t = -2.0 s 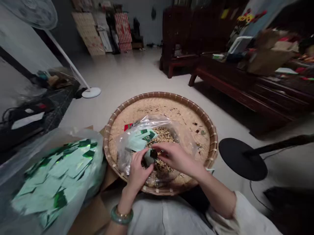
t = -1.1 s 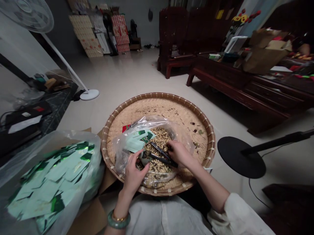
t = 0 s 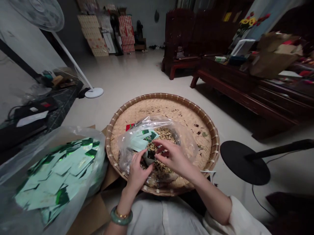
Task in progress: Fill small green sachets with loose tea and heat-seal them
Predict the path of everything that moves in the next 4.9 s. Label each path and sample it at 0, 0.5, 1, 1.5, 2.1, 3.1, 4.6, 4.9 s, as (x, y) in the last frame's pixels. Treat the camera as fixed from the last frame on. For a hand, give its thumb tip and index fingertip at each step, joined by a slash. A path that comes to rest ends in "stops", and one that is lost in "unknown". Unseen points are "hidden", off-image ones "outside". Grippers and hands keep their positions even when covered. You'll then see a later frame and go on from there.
green foil sachet: (149, 159) (149, 158) (149, 158) (148, 159) (147, 161) (153, 168) (148, 170) (148, 169)
left hand: (150, 162)/(147, 150) (149, 162)/(147, 150) (149, 163)/(148, 150) (150, 163)/(148, 151) (149, 166)/(146, 153) (154, 162)/(155, 161) (155, 170)/(153, 164) (155, 172)/(154, 165)
right hand: (156, 155)/(151, 143) (155, 152)/(152, 149) (151, 151)/(149, 148) (156, 160)/(154, 153) (155, 164)/(150, 159) (154, 160)/(160, 167) (159, 177)/(153, 170) (158, 169)/(154, 167)

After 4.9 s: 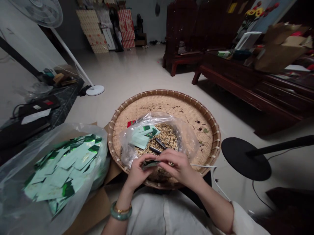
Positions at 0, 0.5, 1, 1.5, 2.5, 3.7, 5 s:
green foil sachet: (150, 164) (151, 162) (151, 163) (146, 163) (151, 164) (146, 157) (152, 161)
left hand: (157, 166)/(156, 160) (155, 165)/(155, 160) (149, 165)/(156, 158) (152, 165)/(152, 159) (151, 157)/(152, 166) (153, 160)/(150, 154) (149, 154)/(154, 159)
right hand: (160, 163)/(155, 161) (162, 161)/(156, 158) (164, 163)/(164, 166) (158, 173)/(154, 165) (153, 154)/(155, 156) (164, 155)/(161, 143) (160, 151)/(158, 145)

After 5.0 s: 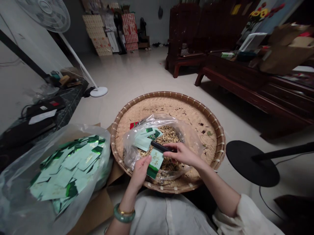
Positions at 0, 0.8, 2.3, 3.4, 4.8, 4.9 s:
green foil sachet: (155, 163) (153, 161) (155, 163) (150, 158) hidden hidden
left hand: (152, 156)/(157, 161) (150, 155)/(155, 161) (152, 156)/(152, 167) (145, 155)/(146, 164) (130, 152)/(133, 148) (135, 152)/(139, 152)
right hand: (163, 154)/(161, 147) (164, 154)/(161, 146) (165, 154)/(161, 154) (166, 155)/(166, 144) (154, 143)/(152, 142) (159, 139)/(157, 141)

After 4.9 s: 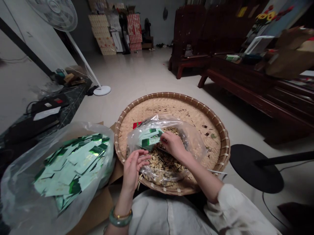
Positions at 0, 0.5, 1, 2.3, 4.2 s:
green foil sachet: (151, 140) (162, 162) (161, 163) (162, 161) (140, 158)
left hand: (139, 152)/(143, 152) (163, 162)/(164, 161) (164, 163)/(164, 162) (159, 166)/(163, 151) (142, 160)/(135, 154)
right hand: (162, 140)/(161, 142) (177, 150)/(169, 145) (168, 155)/(164, 151) (163, 158)/(161, 165) (133, 159)/(133, 154)

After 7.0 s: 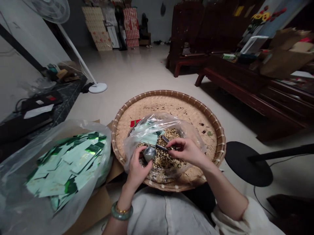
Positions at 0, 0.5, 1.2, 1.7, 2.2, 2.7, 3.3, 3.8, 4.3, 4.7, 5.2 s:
right hand: (169, 152)/(166, 149) (158, 154)/(151, 153) (159, 154)/(151, 152) (155, 148)/(148, 145) (165, 160)/(159, 153) (159, 166)/(156, 156) (167, 159)/(163, 155) (163, 150)/(160, 146) (158, 152)/(154, 145) (158, 162)/(154, 162) (174, 145)/(169, 143)

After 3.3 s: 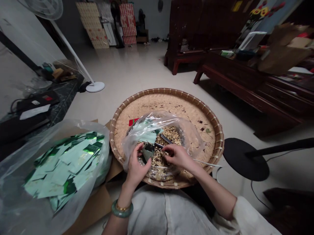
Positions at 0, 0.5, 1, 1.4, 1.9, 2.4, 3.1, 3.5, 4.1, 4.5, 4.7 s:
left hand: (148, 157)/(142, 144) (149, 158)/(145, 144) (149, 157)/(144, 143) (150, 159)/(146, 146) (151, 160)/(144, 146) (151, 158)/(147, 144) (152, 157)/(147, 143) (151, 158)/(146, 143) (150, 161)/(146, 146) (154, 159)/(149, 145) (152, 158)/(147, 144)
right hand: (166, 157)/(161, 152) (162, 148)/(159, 144) (156, 150)/(153, 143) (156, 160)/(152, 160) (172, 142)/(168, 140) (165, 136)/(162, 133) (159, 150)/(154, 149) (161, 149)/(154, 146) (164, 150)/(162, 151) (158, 158)/(156, 158) (166, 155)/(165, 156)

